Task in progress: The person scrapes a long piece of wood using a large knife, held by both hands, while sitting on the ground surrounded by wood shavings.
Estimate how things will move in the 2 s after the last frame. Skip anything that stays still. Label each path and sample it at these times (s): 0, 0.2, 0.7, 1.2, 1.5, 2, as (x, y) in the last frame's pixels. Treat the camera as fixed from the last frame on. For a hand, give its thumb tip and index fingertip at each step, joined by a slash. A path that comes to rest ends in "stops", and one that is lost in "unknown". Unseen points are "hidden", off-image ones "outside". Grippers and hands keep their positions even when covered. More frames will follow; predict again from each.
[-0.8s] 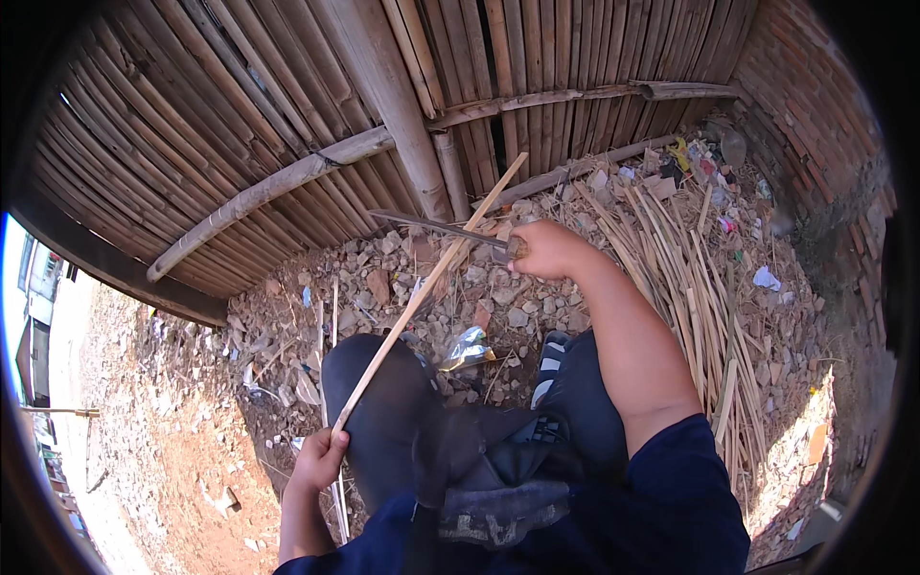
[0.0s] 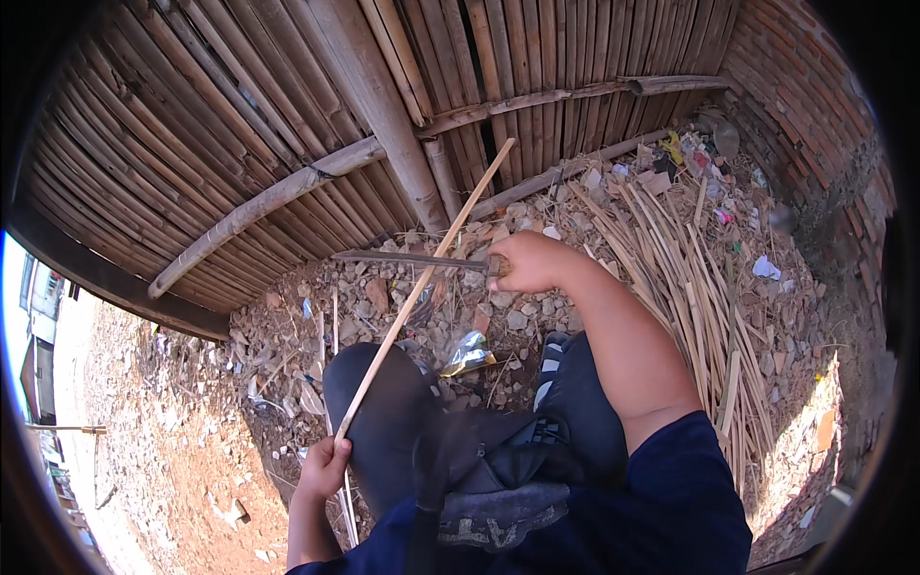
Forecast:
large knife: (421, 260) (452, 229) (448, 228) (444, 229) (436, 237) (438, 242)
right hand: (501, 285)/(492, 255) (510, 274)/(507, 244) (509, 274)/(506, 245) (506, 275)/(505, 247) (504, 276)/(499, 246) (497, 283)/(490, 251)

